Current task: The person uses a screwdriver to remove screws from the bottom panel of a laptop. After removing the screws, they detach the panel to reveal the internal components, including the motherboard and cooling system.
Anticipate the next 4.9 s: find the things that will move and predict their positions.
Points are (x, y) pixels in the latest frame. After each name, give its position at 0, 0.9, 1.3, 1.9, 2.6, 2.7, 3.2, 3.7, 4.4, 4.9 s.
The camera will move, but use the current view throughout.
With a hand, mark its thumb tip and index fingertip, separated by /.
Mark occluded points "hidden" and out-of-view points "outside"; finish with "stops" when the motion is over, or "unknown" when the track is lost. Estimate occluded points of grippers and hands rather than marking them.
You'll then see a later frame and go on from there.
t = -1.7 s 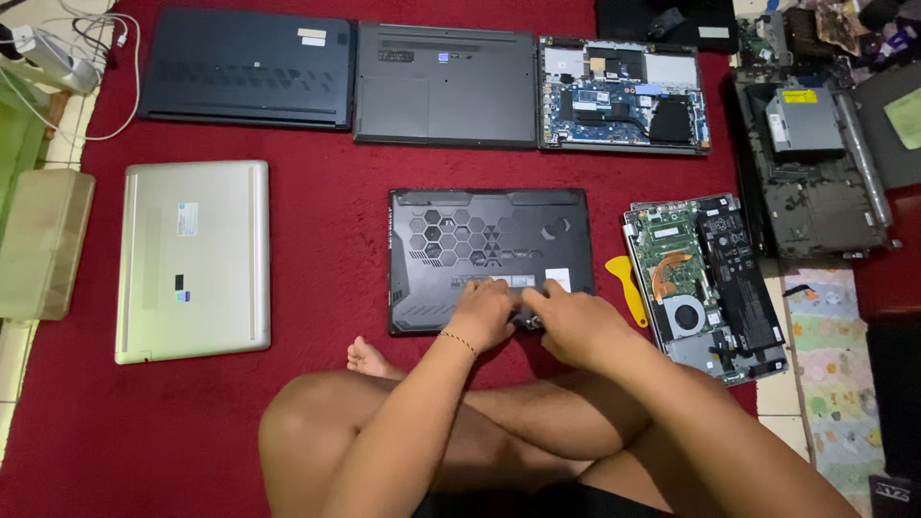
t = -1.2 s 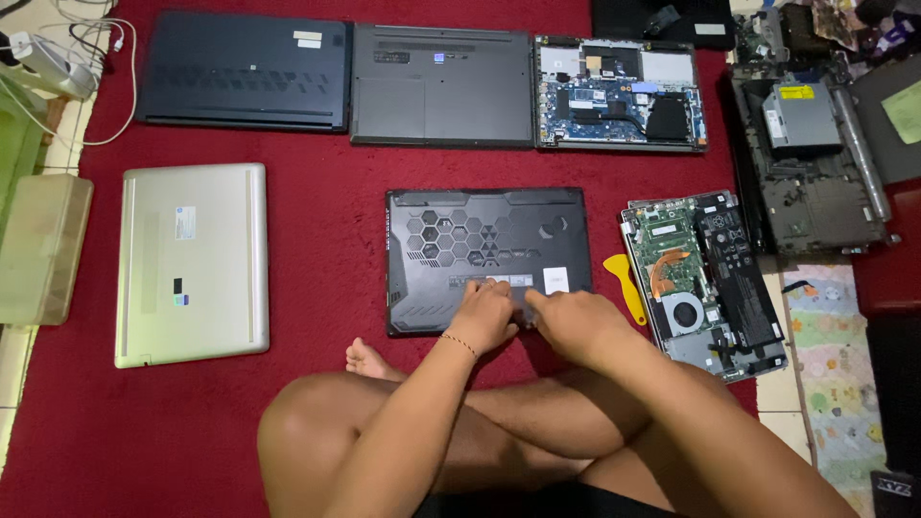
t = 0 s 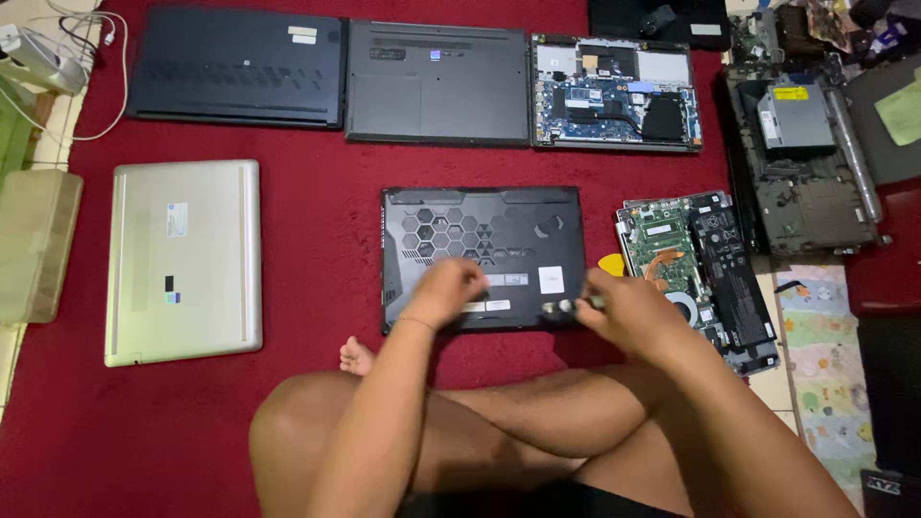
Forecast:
black and white screwdriver: (576, 305) (621, 317) (597, 320) (600, 325) (609, 321) (601, 321) (611, 319) stops
left hand: (485, 290)/(483, 290) (361, 256)/(354, 259) (428, 245)/(419, 228) (542, 339)/(547, 298) (536, 336)/(529, 279) (536, 337)/(529, 279) (538, 336)/(529, 277) (546, 330)/(529, 279) stops
right hand: (581, 309)/(588, 300) (622, 316)/(633, 312) (597, 316)/(623, 328) (598, 325)/(611, 302) (612, 328)/(598, 302) (604, 331)/(604, 302) (611, 319)/(609, 297) (614, 310)/(621, 298) (617, 315)/(614, 298) (621, 320)/(623, 306)

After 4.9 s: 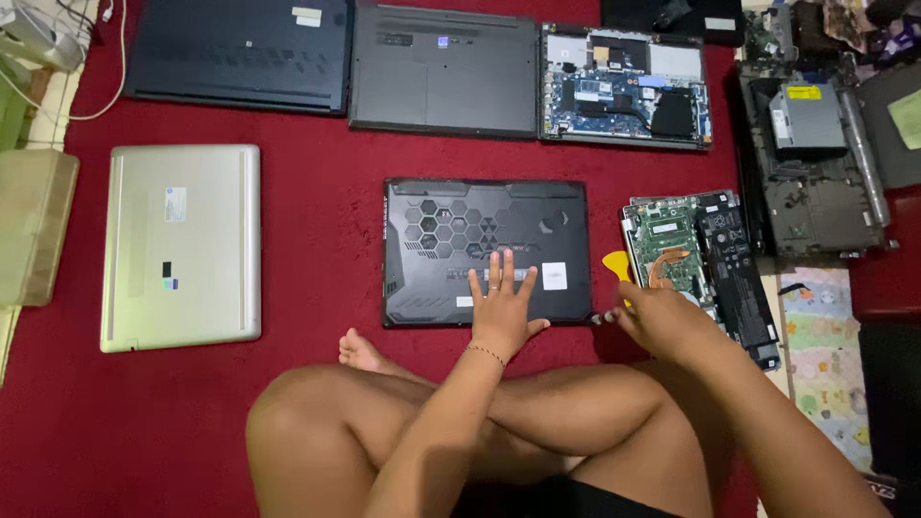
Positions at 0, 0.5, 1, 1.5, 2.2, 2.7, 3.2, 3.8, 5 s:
black and white screwdriver: (612, 315) (623, 308) (611, 255) (616, 233) (612, 220) (605, 220) (528, 347) (524, 340) (524, 340)
left hand: (549, 322)/(532, 269) (550, 323)/(533, 270) (504, 268)/(494, 274) (347, 235)/(348, 233) (371, 219)/(363, 208) (371, 244)/(360, 245) (393, 253)/(381, 255) (411, 256)/(380, 250) (411, 246)/(376, 246)
right hand: (624, 314)/(626, 300) (633, 311)/(637, 306) (631, 275)/(623, 262) (616, 246)/(621, 247) (607, 237)/(618, 238) (599, 242)/(609, 239) (533, 355)/(535, 353) (554, 299)/(587, 296) (583, 285)/(591, 284)

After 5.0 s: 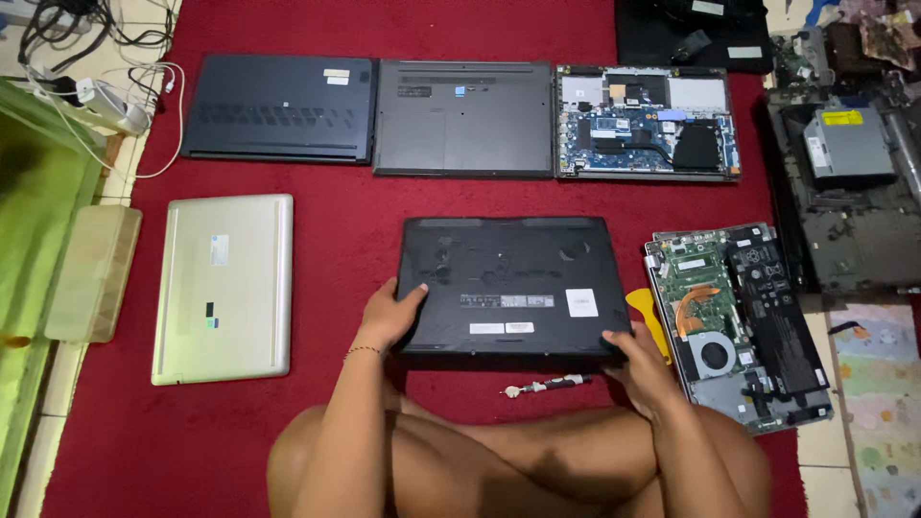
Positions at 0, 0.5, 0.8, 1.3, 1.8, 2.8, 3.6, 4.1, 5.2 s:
black laptop: (508, 294) (510, 289) (511, 285) (548, 248) (540, 231) (512, 248) (495, 267) (512, 258) (509, 252)
black laptop bottom panel: (508, 288) (510, 271) (511, 269) (545, 228) (520, 232) (508, 270) (493, 320) (515, 294) (519, 288)
left hand: (428, 287)/(397, 285) (424, 274)/(399, 272) (427, 274)/(403, 277) (435, 283)/(419, 288) (394, 235)/(365, 197) (379, 229)/(397, 241) (394, 222)/(398, 225) (388, 247)/(384, 259) (508, 272)/(485, 251)
right hand: (600, 327)/(610, 324) (602, 354)/(611, 324) (569, 306)/(588, 291) (560, 227)/(593, 220) (551, 213)/(568, 174) (513, 249)/(489, 203) (508, 313)/(488, 298) (563, 334)/(556, 317) (645, 305)/(654, 301)

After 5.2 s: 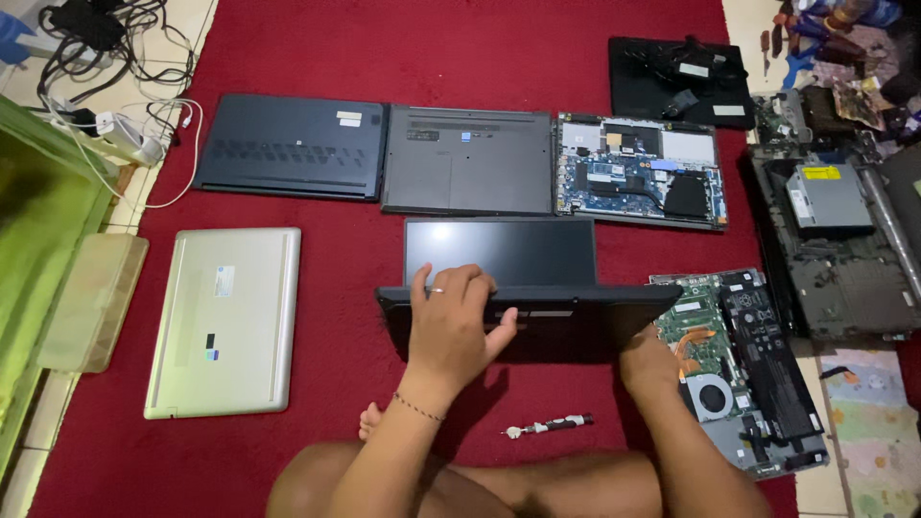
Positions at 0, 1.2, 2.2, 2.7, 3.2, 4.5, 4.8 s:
black laptop bottom panel: (521, 328) (509, 335) (511, 325) (512, 325) (519, 321) (499, 286) (499, 300)
yellow plastic pry tool: hidden (515, 288) (565, 276) (578, 270) (661, 266) (603, 320) (599, 325)
left hand: (509, 312)/(489, 291) (516, 311)/(488, 293) (505, 308)/(484, 287) (508, 304)/(493, 281) (511, 301)/(493, 279) (496, 236)/(484, 210) (499, 248)/(480, 229)
right hand: (639, 345)/(647, 341) (521, 294)/(523, 289) (573, 284)/(570, 279) (584, 280)/(582, 271) (655, 286)/(666, 282) (575, 318)/(604, 319) (568, 324)/(606, 325)

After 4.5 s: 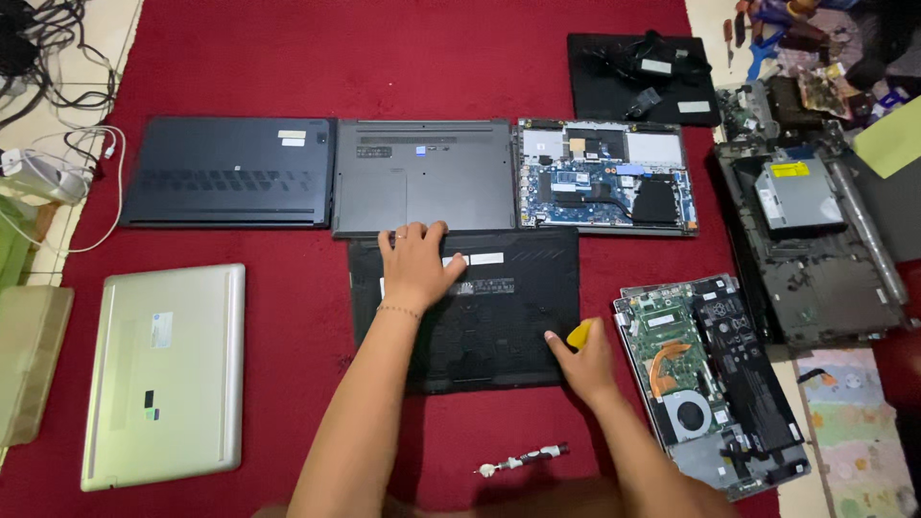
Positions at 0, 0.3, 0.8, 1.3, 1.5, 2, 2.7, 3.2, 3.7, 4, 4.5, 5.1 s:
black laptop: (466, 309) (469, 284) (458, 298) (444, 309) (444, 320) (441, 330) (467, 392) (460, 408) (452, 363) (432, 383) (452, 424) (435, 424)
black laptop bottom panel: (466, 309) (468, 323) (470, 332) (471, 339) (472, 347) (478, 348) (505, 367) (503, 369) (489, 359) (489, 357) (476, 360) (475, 348)
yellow plastic pry tool: (578, 335) (570, 325) (585, 336) (597, 472) stops
left hand: (459, 259)/(444, 232) (465, 268)/(444, 247) (473, 266)/(444, 250) (477, 278)/(453, 262) (493, 282)/(473, 266) (430, 303)/(400, 271) (490, 423)/(477, 433) (433, 363)/(418, 361) (448, 280)/(425, 294) (431, 319)/(421, 312) (447, 421)/(409, 430) (389, 347)/(366, 338)
right hand: (549, 336)/(579, 334) (541, 345)/(581, 341) (569, 344)/(609, 350) (549, 285)/(573, 287) (554, 299)/(580, 304) (558, 306)/(581, 302) (609, 330)/(607, 345) (582, 453)/(580, 450) (479, 492)/(449, 503) (522, 493)/(495, 472) (541, 294)/(564, 267) (551, 364)/(589, 364)

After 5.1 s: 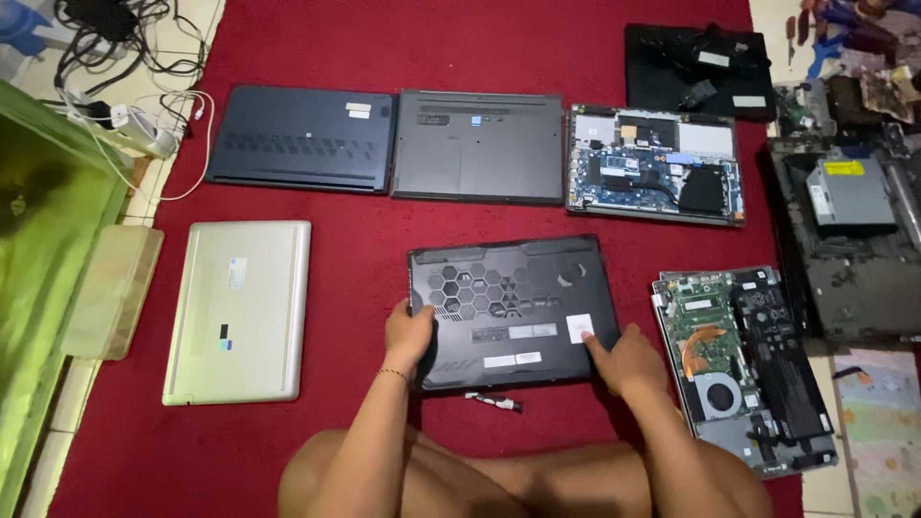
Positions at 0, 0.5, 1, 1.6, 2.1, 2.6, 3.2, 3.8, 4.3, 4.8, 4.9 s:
black laptop: (515, 315) (514, 360) (525, 360) (525, 360) (525, 360) (525, 360) (525, 360) hidden hidden hidden hidden
black laptop bottom panel: (515, 315) (514, 315) (518, 318) (530, 312) (532, 309) (548, 287) (518, 308) (530, 317) (527, 315) stops
left hand: (436, 307)/(413, 300) (421, 339)/(405, 343) (418, 322)/(415, 342) (439, 346)/(424, 340) (458, 312)/(445, 325) (343, 306)/(383, 245) (423, 318)/(416, 316) (401, 326)/(386, 295) (391, 322)/(394, 314) (379, 335)/(380, 328) (378, 335)/(379, 331)
right hand: (587, 335)/(623, 340) (535, 394)/(538, 342) (553, 395)/(558, 345) (605, 330)/(629, 321) (612, 323)/(634, 325) (698, 276)/(698, 243) (613, 299)/(629, 276) (625, 301)/(630, 287) (630, 300)/(636, 286) (615, 303)/(621, 284) (617, 300)/(623, 284)

